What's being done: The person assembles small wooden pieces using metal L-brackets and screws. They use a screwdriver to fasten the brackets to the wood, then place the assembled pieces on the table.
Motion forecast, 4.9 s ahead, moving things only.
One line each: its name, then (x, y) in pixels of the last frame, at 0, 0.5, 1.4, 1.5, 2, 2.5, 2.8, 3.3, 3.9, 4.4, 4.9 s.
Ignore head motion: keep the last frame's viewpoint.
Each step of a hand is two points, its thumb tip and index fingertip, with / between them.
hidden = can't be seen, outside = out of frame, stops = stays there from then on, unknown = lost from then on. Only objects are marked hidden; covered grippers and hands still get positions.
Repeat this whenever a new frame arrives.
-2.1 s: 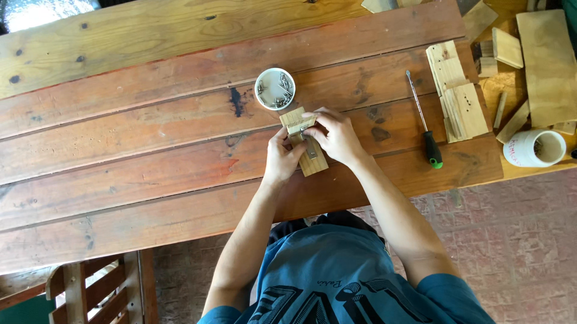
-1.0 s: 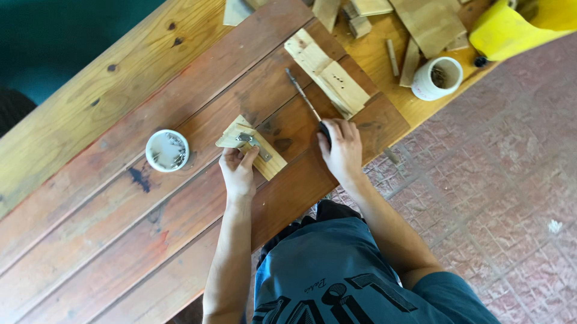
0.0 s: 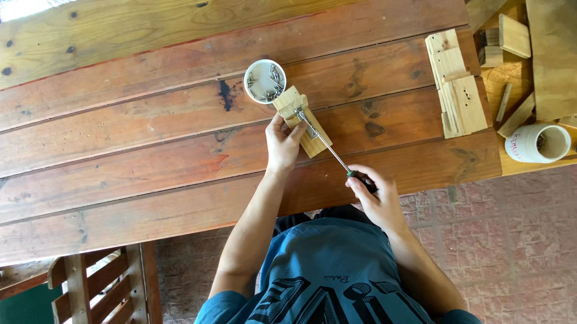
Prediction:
left hand: (307, 123)/(300, 108) (308, 122)/(299, 103) (303, 124)/(295, 105) (303, 125)/(296, 106) (303, 126)/(295, 107) (302, 127)/(295, 108) (302, 129)/(295, 109) (302, 129)/(294, 109) (303, 129)/(297, 109) (303, 128)/(296, 110) (300, 129)/(288, 101)
right hand: (351, 179)/(348, 169) (350, 178)/(345, 167) (355, 180)/(348, 168) (353, 181)/(347, 167) (343, 184)/(342, 177) (349, 180)/(338, 175) (345, 184)/(344, 174) (341, 185)/(335, 185) (346, 184)/(336, 190) (349, 183)/(339, 185) (345, 187)/(340, 180)

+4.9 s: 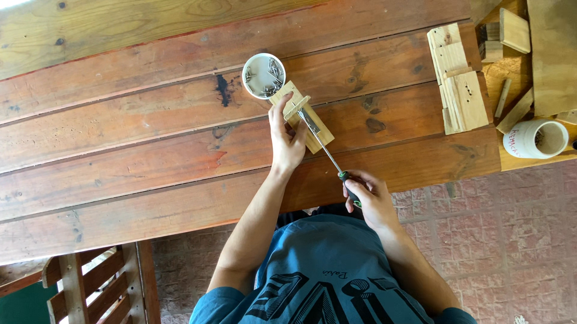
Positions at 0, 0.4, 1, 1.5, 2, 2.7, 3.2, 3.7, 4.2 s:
left hand: (300, 123)/(289, 95) (301, 121)/(292, 97) (305, 121)/(290, 95) (310, 126)/(295, 100) (311, 126)/(295, 96) (307, 124)/(299, 99) (304, 119)/(297, 98) (303, 121)/(293, 101) (302, 121)/(295, 103)
right hand: (347, 182)/(341, 175) (347, 185)/(344, 175) (349, 185)/(346, 176) (350, 186)/(347, 176) (347, 189)/(343, 180) (359, 185)/(351, 177) (349, 187)/(346, 174) (348, 187)/(344, 179) (354, 185)/(344, 175)

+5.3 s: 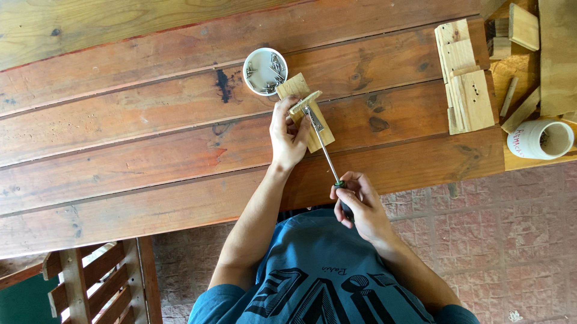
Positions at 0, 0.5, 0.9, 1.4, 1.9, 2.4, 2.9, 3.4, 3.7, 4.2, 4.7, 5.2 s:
screwdriver with black and green handle: (332, 167) (334, 165) (337, 164) (339, 166) (340, 164) (344, 162) (350, 161) (346, 160) stops
right hand: (340, 190)/(341, 180) (345, 191)/(342, 176) (351, 187)/(339, 176) (347, 191)/(347, 178) (350, 190)/(346, 173) (358, 184)/(351, 172) (370, 173)/(353, 176) (362, 179)/(353, 173) (357, 185)/(355, 173) (357, 184)/(350, 172) (359, 180)/(351, 181) (358, 182)/(355, 173)

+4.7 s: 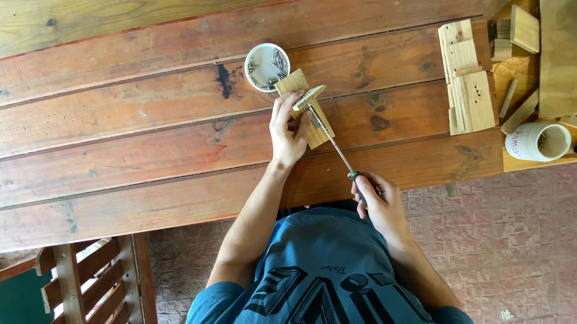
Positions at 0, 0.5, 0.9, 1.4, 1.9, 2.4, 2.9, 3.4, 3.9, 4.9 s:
right hand: (361, 178)/(353, 180) (360, 181)/(357, 172) (363, 178)/(349, 175) (364, 177)/(350, 177) (364, 180)/(353, 175) (366, 176)/(351, 172) (365, 175)/(350, 172) (362, 179)/(355, 172) (359, 181)/(353, 174) (350, 184)/(355, 179)

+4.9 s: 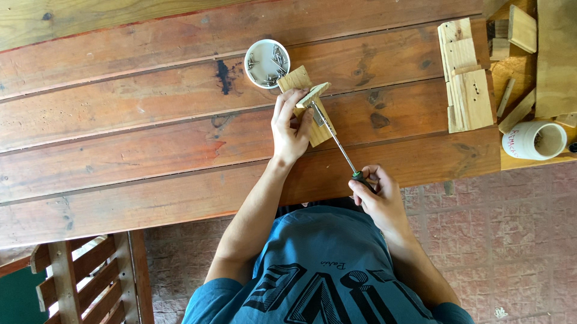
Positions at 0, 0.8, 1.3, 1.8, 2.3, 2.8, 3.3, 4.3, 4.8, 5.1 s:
screwdriver with black and green handle: (346, 157) (343, 159) (344, 159) (346, 157) (349, 157) (425, 118) (424, 111) (428, 117) stops
long wooden board with metal L-bracket: (307, 107) (306, 107) (305, 107) (305, 107) (314, 109) (376, 114) (389, 110) (257, 143) (230, 131) (237, 125)
small wooden plate with holes: (313, 95) (312, 96) (310, 96) (310, 95) (305, 93) (368, 93) (383, 94) (271, 134) (221, 114) (221, 107)
small metal screw: hidden hidden hidden hidden hidden hidden hidden hidden (258, 121) (267, 81)
left hand: (310, 108)/(306, 90) (308, 108)/(307, 91) (308, 108)/(305, 90) (307, 109)/(304, 91) (309, 110)/(303, 89) (373, 110)/(368, 90) (385, 109)/(383, 90) (264, 146)/(262, 129) (226, 130)/(215, 114) (234, 125)/(221, 108)
right hand: (350, 181)/(355, 176) (352, 180)/(352, 178) (351, 185)/(356, 181) (361, 178)/(361, 176) (363, 184)/(371, 178) (433, 137)/(445, 133) (443, 132)/(457, 126) (268, 140)/(268, 141) (258, 125)/(260, 124) (267, 85)/(271, 85)

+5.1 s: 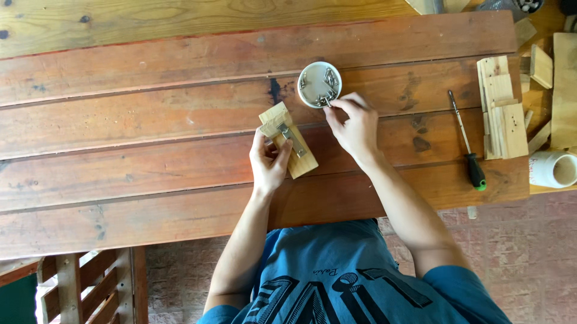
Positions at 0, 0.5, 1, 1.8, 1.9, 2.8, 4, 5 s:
long wooden board with metal L-bracket: (290, 142) (292, 143) (301, 151) (331, 169) (344, 170) (366, 164) (375, 166) (375, 166)
small wooden plate with holes: (276, 124) (280, 124) (298, 131) (381, 147) (390, 151) (406, 134) (418, 155) (545, 131)
left hand: (287, 142)/(277, 125) (293, 141)/(284, 125) (303, 150)/(294, 122) (335, 172)/(336, 153) (347, 171)/(352, 150) (367, 167)/(376, 142) (386, 161)/(394, 153) (527, 118)/(540, 109)
right hand: (326, 107)/(331, 107) (323, 102)/(328, 100) (308, 133)/(309, 131) (379, 160)/(381, 160) (386, 163)/(387, 162) (407, 153)/(404, 150) (431, 174)/(428, 169) (549, 154)/(565, 145)

